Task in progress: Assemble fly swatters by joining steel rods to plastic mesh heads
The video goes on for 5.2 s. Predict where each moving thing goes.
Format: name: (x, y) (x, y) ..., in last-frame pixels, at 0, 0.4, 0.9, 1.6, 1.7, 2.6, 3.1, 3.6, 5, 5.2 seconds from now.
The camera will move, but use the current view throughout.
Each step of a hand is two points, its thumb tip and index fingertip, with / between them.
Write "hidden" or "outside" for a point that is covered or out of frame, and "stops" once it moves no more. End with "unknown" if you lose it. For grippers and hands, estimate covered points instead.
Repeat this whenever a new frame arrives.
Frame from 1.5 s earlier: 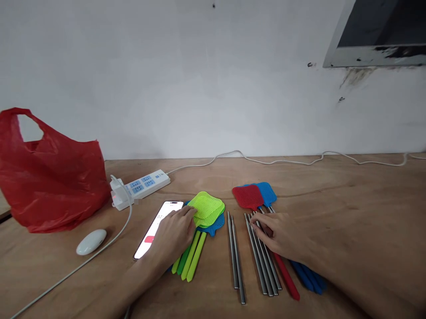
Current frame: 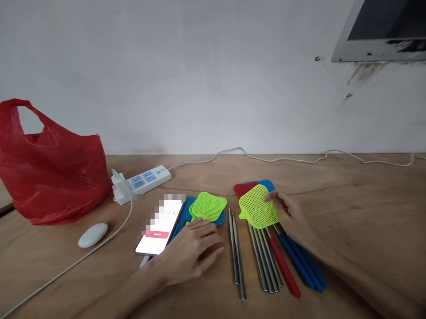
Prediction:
lime plastic handle: (195, 260) (194, 264) (219, 245) (223, 244) (218, 234) (210, 245) (212, 244) (211, 239) (209, 243) (206, 242)
steel rod: (234, 246) (234, 246) (234, 246) (218, 246) (217, 246) (228, 224) (247, 227) (252, 217) (232, 225) (230, 224)
left hand: (220, 245)/(222, 250) (209, 235)/(197, 244) (221, 246)/(212, 253) (224, 247)/(224, 250) (220, 239)/(223, 238) (210, 249)/(213, 252) (225, 250)/(221, 251) (221, 239)/(216, 249) (215, 243)/(216, 248) (218, 237)/(213, 249)
right hand: (274, 197)/(267, 202) (271, 203)/(267, 199) (264, 215)/(255, 215) (262, 213)/(256, 215) (263, 212)/(257, 215) (262, 214)/(257, 218) (259, 209)/(254, 216) (274, 198)/(267, 205) (265, 201)/(261, 203) (259, 207)/(255, 200)

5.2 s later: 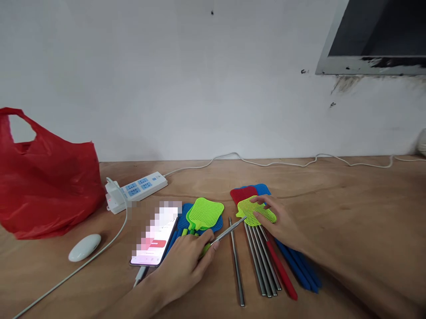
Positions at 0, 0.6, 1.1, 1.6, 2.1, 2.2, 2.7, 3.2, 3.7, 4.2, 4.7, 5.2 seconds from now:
lime mesh swatter head: (255, 211) (255, 212) (263, 213) (275, 226) (275, 233) (274, 235) (271, 243) (274, 226) (273, 233) (268, 228) (295, 214) (292, 237)
lime plastic handle: (204, 250) (202, 250) (201, 249) (202, 250) (203, 250) (203, 250) (203, 255) (205, 248) hidden hidden hidden (190, 259)
steel rod: (228, 230) (228, 232) (226, 232) (229, 236) (228, 240) (228, 241) (227, 248) (226, 240) (231, 245) (233, 246) (231, 247) (235, 249)
left hand: (216, 243)/(212, 257) (215, 242)/(209, 253) (213, 243)/(208, 251) (215, 247)/(211, 252) (216, 249)/(207, 255) (215, 250)/(206, 255) (215, 254)/(205, 262) (217, 247)/(207, 254) (218, 253)/(208, 260) (221, 255)/(213, 261) (204, 261)/(192, 273) (195, 263)/(186, 274)
right hand: (256, 212)/(252, 204) (255, 232)/(242, 201) (262, 229)/(253, 200) (272, 246)/(263, 213) (273, 254)/(266, 227) (273, 256)/(267, 231) (270, 263)/(268, 245) (280, 201)/(272, 192) (270, 214)/(265, 210) (253, 242)/(244, 228) (260, 229)/(265, 239) (274, 241)/(268, 234)

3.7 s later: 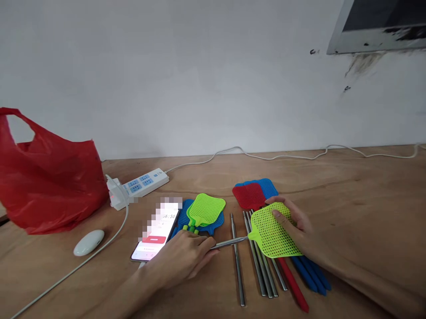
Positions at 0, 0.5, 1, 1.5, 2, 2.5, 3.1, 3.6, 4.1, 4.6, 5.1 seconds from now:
lime mesh swatter head: (275, 230) (269, 224) (300, 210) (295, 235) (310, 239) (290, 245) (274, 211) (278, 176) (259, 184) (256, 192) (256, 194)
lime plastic handle: hidden hidden hidden (180, 259) (175, 257) (202, 254) (185, 231) hidden (301, 264) (307, 267) (303, 280)
lime plastic handle: (182, 277) (182, 277) (182, 277) (182, 277) (182, 277) (182, 277) (182, 277) (182, 277) (182, 277) (182, 277) (186, 265)
steel rod: (230, 242) (233, 242) (230, 243) (234, 246) (231, 249) (233, 251) (227, 226) (254, 219) (281, 222) (275, 214) hidden
steel rod: (278, 272) (278, 272) (278, 272) (278, 272) (278, 272) (278, 272) (278, 272) (278, 272) (278, 272) (278, 272) (260, 250)
left hand: (217, 250)/(207, 256) (220, 251)/(212, 258) (202, 258)/(191, 269) (193, 260)/(185, 270) (184, 261)/(177, 269) (209, 259)/(203, 268) (207, 238)/(201, 249) (233, 246)/(225, 262) (205, 222)/(196, 236) (206, 234)/(190, 246) (202, 241)/(188, 252)
right hand: (272, 210)/(267, 205) (253, 239)/(244, 224) (261, 226)/(266, 236) (276, 238)/(270, 231) (289, 224)/(282, 225) (271, 237)/(268, 231) (280, 195)/(271, 197) (260, 198)/(255, 206) (264, 199)/(270, 213) (266, 209)/(269, 212) (262, 233)/(266, 236)

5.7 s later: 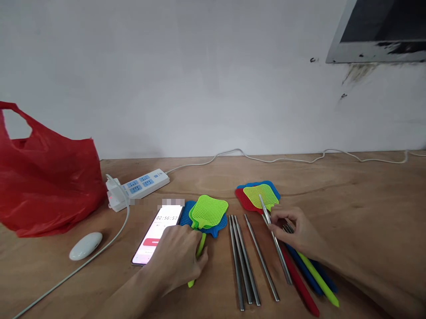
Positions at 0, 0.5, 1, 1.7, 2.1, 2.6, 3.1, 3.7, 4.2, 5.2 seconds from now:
lime mesh swatter head: (210, 210) (210, 210) (210, 210) (210, 210) (215, 213) (216, 221) (217, 222) (218, 224) (220, 229) (214, 218)
lime plastic handle: (198, 257) (218, 251) (219, 247) (246, 253) (319, 271) (323, 271) (321, 271) (323, 272) (321, 274) (325, 283)
steel rod: (275, 238) (270, 216) (268, 224) (277, 216) (277, 213) (274, 216) (274, 218) (275, 217) (273, 220) (259, 249)
left hand: (200, 246)/(191, 257) (218, 254)/(212, 262) (220, 249)/(216, 254) (218, 236)/(220, 241) (213, 232)/(213, 219) (214, 239)/(218, 228) (210, 248)/(217, 223) (214, 246)/(211, 231) (220, 255)/(210, 231) (223, 239)/(209, 209)
right hand: (268, 226)/(278, 234) (274, 210)/(267, 214) (270, 220)/(261, 223) (269, 213)/(263, 227) (272, 205)/(280, 230) (268, 208)/(271, 234) (267, 209)/(269, 235) (268, 211)/(268, 237) (267, 212)/(267, 238) (257, 249)/(251, 250)

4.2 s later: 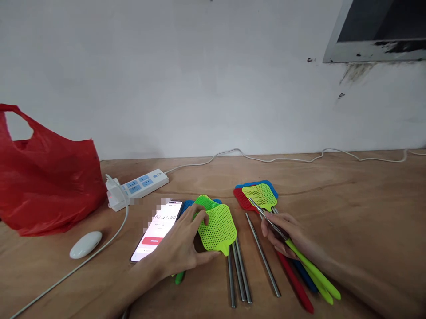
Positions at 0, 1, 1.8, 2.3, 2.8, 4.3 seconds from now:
lime mesh swatter head: (217, 228) (212, 217) (210, 219) (212, 219) (235, 191) (300, 198)
lime plastic handle: (314, 270) (318, 279) (321, 289) (323, 292) (327, 281) hidden
steel rod: (267, 218) (253, 246) (257, 248) (259, 249) (275, 229) (250, 235)
left hand: (217, 253)/(208, 229) (220, 238)/(206, 207) (210, 222)/(203, 196) (211, 222)/(205, 197) (200, 209)/(204, 206) (236, 255)/(223, 275)
right hand: (263, 211)/(263, 237) (253, 246)/(248, 248) (254, 244)/(248, 244) (252, 246)/(247, 246) (263, 214)/(260, 226) (269, 216)/(265, 217)

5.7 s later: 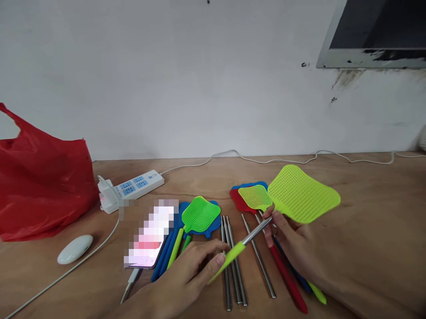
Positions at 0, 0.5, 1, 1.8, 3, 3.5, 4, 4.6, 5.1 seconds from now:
lime mesh swatter head: (303, 194) (257, 187) (252, 199) stops
lime plastic handle: (226, 261) (302, 287) stops
steel rod: (257, 230) (276, 232) (271, 236) (271, 240) stops
steel rod: (225, 262) (225, 262) (225, 262) (214, 260) (245, 247) (254, 240) (247, 218) (257, 217) (262, 219)
green plastic handle: (186, 243) (186, 243) (186, 243) (186, 243) hidden (196, 273) (213, 252) (218, 246) (221, 246)
left hand: (226, 257)/(232, 260) (207, 235)/(207, 244) (201, 231)/(193, 241) (221, 270)/(219, 276) (207, 234)/(191, 253) (211, 251)/(194, 263) (214, 254)/(203, 266) (217, 251)/(212, 256) (215, 253)/(230, 239)
right hand: (271, 210)/(265, 218) (260, 204)/(274, 223) (263, 213)/(271, 220) (257, 218)/(269, 229) (260, 212)/(256, 223) (266, 204)/(263, 216) (271, 200)/(264, 204) (278, 197)/(273, 202) (284, 197)/(278, 205)

